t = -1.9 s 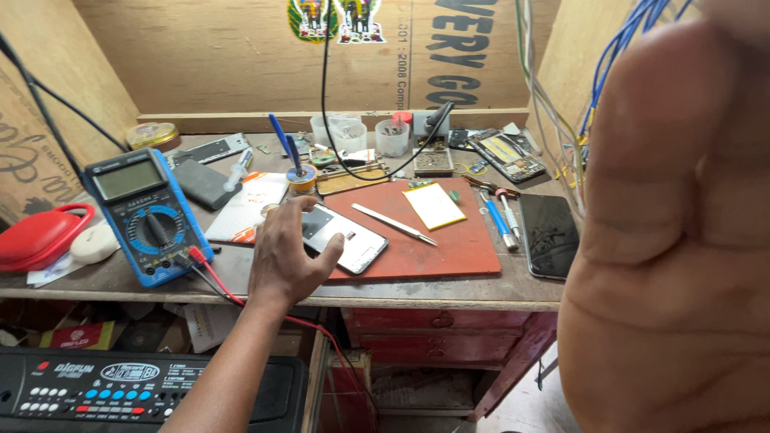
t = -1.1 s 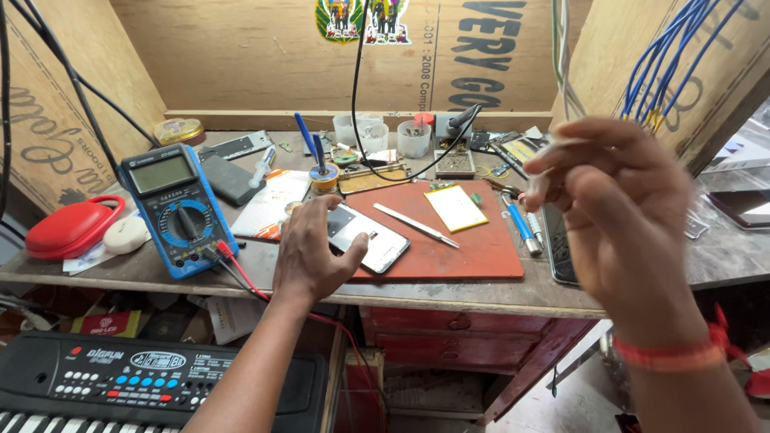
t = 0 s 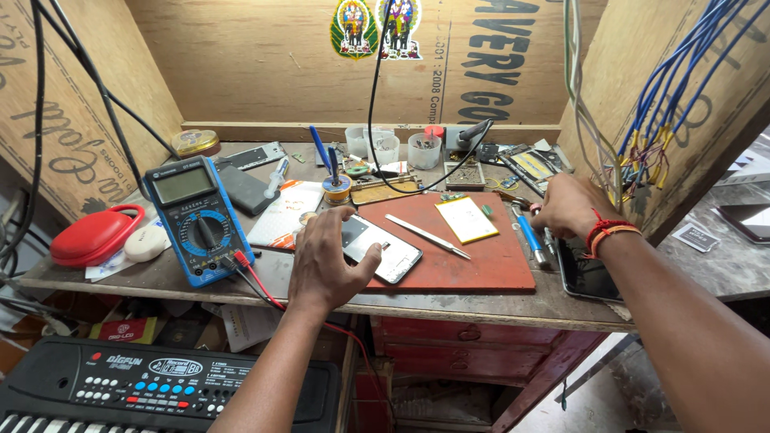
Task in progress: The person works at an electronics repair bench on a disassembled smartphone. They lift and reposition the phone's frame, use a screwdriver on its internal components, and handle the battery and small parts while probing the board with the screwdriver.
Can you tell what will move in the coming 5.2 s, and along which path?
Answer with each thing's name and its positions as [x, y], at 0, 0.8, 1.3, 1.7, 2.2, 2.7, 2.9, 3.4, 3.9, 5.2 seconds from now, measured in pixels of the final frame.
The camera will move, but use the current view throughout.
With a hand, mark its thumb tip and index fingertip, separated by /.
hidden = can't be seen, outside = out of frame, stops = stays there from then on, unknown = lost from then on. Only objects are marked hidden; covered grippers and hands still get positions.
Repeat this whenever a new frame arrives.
disassembled smartphone frame: [378, 249] [381, 249] [382, 251] [381, 250] [374, 247] [374, 247] [370, 244] [372, 242] [405, 246] [417, 226]
silver screwdriver with pink cap: [547, 236] [464, 200] [536, 195] [522, 194] [480, 213] [420, 242] [415, 242] [408, 238] [466, 259] [462, 255]
left hand: [376, 248]/[350, 212] [377, 248]/[349, 213] [378, 248]/[350, 213] [377, 248]/[349, 213] [326, 226]/[317, 203] [312, 225]/[316, 215] [319, 224]/[320, 215] [322, 224]/[319, 216] [319, 223]/[318, 214] [336, 229]/[325, 209]
right hand: [534, 225]/[554, 229] [461, 202]/[460, 193] [539, 179]/[517, 185] [504, 188]/[502, 175] [452, 220]/[466, 202] [394, 277]/[413, 239] [380, 282]/[409, 234] [385, 274]/[418, 232] [456, 267]/[447, 257] [458, 270]/[450, 246]

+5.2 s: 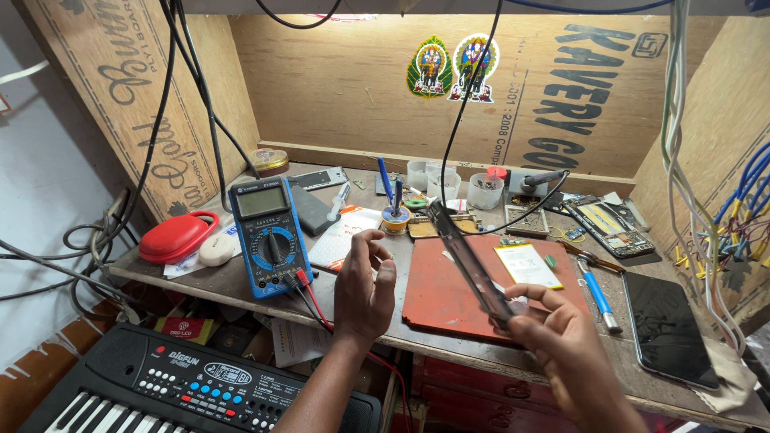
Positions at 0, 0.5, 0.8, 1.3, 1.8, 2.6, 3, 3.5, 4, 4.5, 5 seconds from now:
disassembled smartphone frame: [472, 267] [437, 279] [438, 281] [437, 281] [438, 284] [441, 286] [441, 286] [441, 286] [438, 272] [459, 258] [471, 269]
silver screwdriver with pink cap: [515, 303] [482, 295] [484, 296] [484, 298] [487, 298] [553, 269] [560, 288] [573, 299] [591, 314] stops
left hand: [391, 260]/[381, 238] [390, 256]/[374, 232] [387, 256]/[373, 233] [388, 254]/[373, 234] [388, 256]/[377, 238] [391, 257]/[379, 238] [390, 257]/[378, 239] [391, 256]/[379, 239] [393, 256]/[374, 233] [430, 290]/[395, 224] [427, 286]/[408, 250]
right hand: [513, 320]/[504, 292] [440, 321]/[480, 283] [442, 324]/[484, 285] [443, 323]/[485, 288] [443, 323]/[485, 287] [536, 296]/[532, 287] [567, 311]/[562, 304] [502, 304]/[519, 284] [464, 293]/[476, 284] [525, 256]/[492, 284] [477, 304]/[519, 250]

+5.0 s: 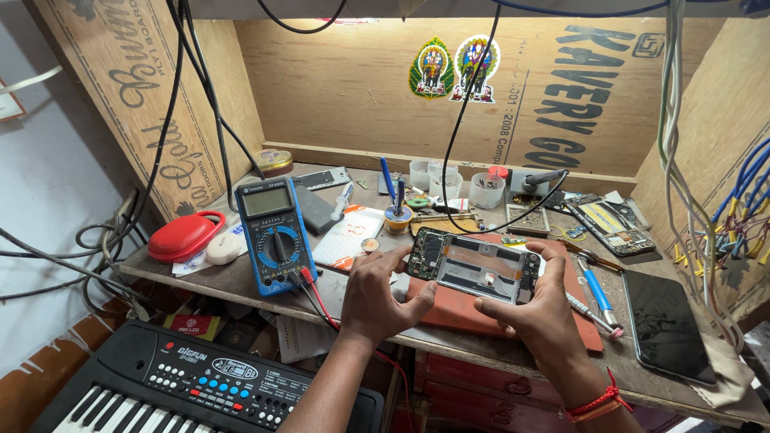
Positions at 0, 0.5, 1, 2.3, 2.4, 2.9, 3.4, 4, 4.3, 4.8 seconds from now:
disassembled smartphone frame: [473, 267] [457, 293] [457, 300] [459, 300] [458, 300] [455, 299] [446, 293] [452, 303] stops
white phone battery with yellow edges: [527, 262] [527, 262] [524, 265] [548, 220] [542, 214] [498, 276] [448, 290] [460, 282] [457, 289] [462, 284]
left hand: [430, 284]/[410, 249] [408, 248]/[394, 286] [406, 245]/[388, 269] [404, 244]/[389, 260] [404, 244]/[389, 261] [397, 245]/[396, 267] [399, 246]/[398, 264] [401, 245]/[400, 261] [414, 263]/[403, 260] [426, 283]/[427, 267]
right hand: [478, 302]/[520, 249] [459, 325]/[504, 291] [513, 266]/[544, 253] [538, 237]/[560, 209] [535, 235]/[561, 201] [504, 298]/[505, 258] [456, 310]/[459, 266] [469, 306]/[470, 269] [466, 307]/[469, 268] [470, 305]/[475, 260]

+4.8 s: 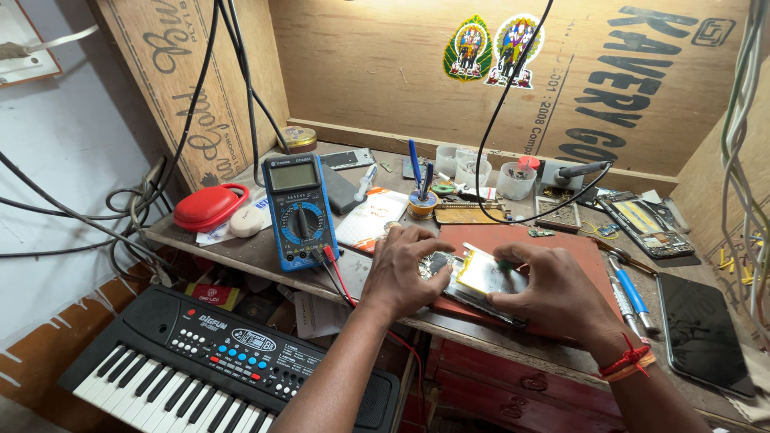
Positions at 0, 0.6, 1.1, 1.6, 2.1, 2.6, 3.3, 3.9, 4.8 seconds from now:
disassembled smartphone frame: [474, 292] [478, 294] [475, 295] [474, 295] [473, 286] [474, 286] [475, 286] [446, 238] [412, 226]
white phone battery with yellow edges: [488, 274] [506, 270] [483, 271] [480, 273] [479, 278] [483, 287] [484, 289] [454, 250] [411, 235]
left hand: [445, 271]/[448, 255] [446, 287]/[461, 265] [449, 300]/[450, 261] [450, 298]/[453, 262] [449, 299]/[452, 252] [445, 287]/[451, 244] [421, 251]/[404, 208] [422, 248]/[405, 243] [440, 266]/[388, 226]
right hand: [490, 297]/[498, 252] [505, 291]/[516, 249] [480, 294]/[493, 244] [478, 299]/[492, 248] [477, 303]/[486, 253] [485, 293]/[495, 254] [480, 322]/[489, 255] [439, 271]/[488, 225] [475, 266]/[468, 224]

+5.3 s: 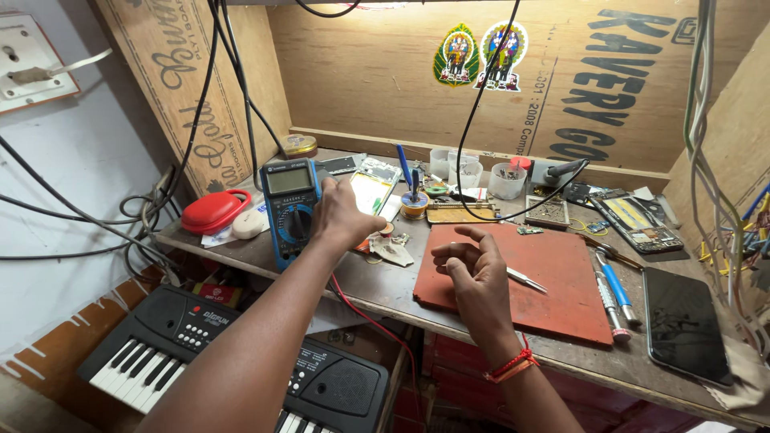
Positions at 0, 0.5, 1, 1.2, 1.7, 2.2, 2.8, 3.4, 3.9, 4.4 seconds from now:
disassembled smartphone frame: [371, 192] [379, 202] [374, 198] [375, 198] [373, 207] [375, 208] [375, 212] [374, 214] [366, 215] [366, 215]
white phone battery with yellow edges: [367, 196] [378, 205] [374, 198] [375, 197] [373, 211] [375, 211] [377, 216] [375, 215] [363, 216] [363, 216]
left hand: [386, 225]/[351, 193] [393, 223]/[364, 202] [382, 218]/[352, 188] [385, 218]/[356, 191] [387, 231]/[366, 204] [382, 221]/[360, 192] [384, 232]/[365, 208] [374, 233]/[363, 217] [401, 248]/[389, 242] [405, 239]/[401, 233]
right hand: [453, 260]/[454, 230] [449, 262]/[450, 234] [448, 264]/[449, 238] [448, 264]/[449, 238] [450, 263]/[449, 239] [449, 263]/[448, 239] [449, 262]/[449, 238] [451, 261]/[450, 237] [455, 256]/[453, 241] [456, 252]/[451, 251]

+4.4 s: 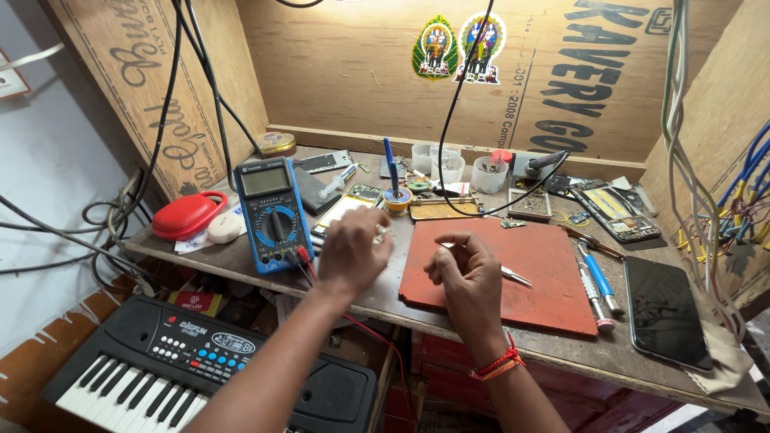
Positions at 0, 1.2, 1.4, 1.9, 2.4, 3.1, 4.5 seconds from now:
silver screwdriver with pink cap: [593, 295] [590, 289] [591, 288] [593, 300] [611, 276] [512, 273] [607, 298]
silver metal tweezers: [513, 275] [513, 275] [513, 275] [513, 275] [513, 275] [481, 259] [589, 285]
left hand: [389, 236]/[386, 231] [428, 264]/[419, 277] stops
right hand: [441, 248]/[436, 247] [592, 310]/[604, 306] [595, 322]/[611, 317] [607, 332]/[621, 310] [623, 280]/[641, 277] [498, 280]/[504, 263] [592, 309]/[610, 305]

